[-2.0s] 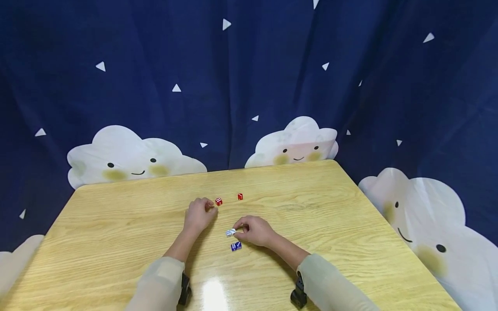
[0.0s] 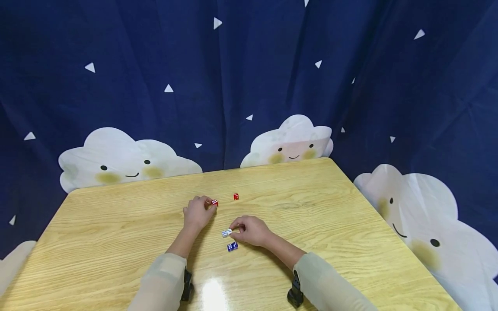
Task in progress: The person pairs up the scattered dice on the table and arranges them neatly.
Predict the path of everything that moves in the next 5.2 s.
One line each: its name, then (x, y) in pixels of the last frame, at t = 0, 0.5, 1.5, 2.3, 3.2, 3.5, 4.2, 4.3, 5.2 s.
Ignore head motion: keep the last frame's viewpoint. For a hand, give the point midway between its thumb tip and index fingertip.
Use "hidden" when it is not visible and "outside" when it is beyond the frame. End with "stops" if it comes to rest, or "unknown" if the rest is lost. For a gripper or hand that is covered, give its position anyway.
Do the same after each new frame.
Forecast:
red die with white dots: (215, 203) (215, 205) (213, 208) (215, 211) (217, 217) (218, 218) (220, 222) stops
left hand: (216, 204) (216, 206) (215, 209) (217, 213) (219, 219) (220, 220) (222, 224) stops

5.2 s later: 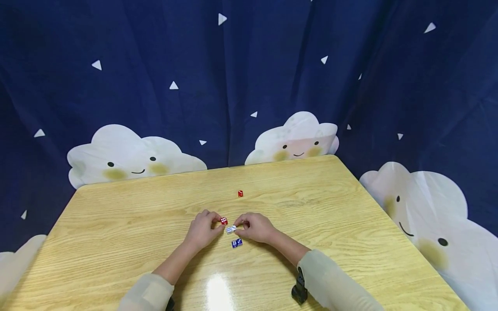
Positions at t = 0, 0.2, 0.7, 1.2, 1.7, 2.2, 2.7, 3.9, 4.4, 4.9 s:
right hand: (237, 230) (237, 230) (239, 228) (245, 216) (250, 205) (248, 198) (245, 193) (244, 194) (246, 196) (247, 200)

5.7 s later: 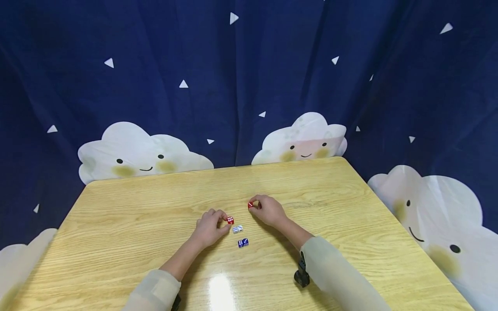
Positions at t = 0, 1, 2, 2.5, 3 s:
red die with white dots: (251, 205) (249, 210) (243, 214) (240, 216) (237, 218)
right hand: (251, 206) (250, 211) (244, 214) (241, 216) (239, 218)

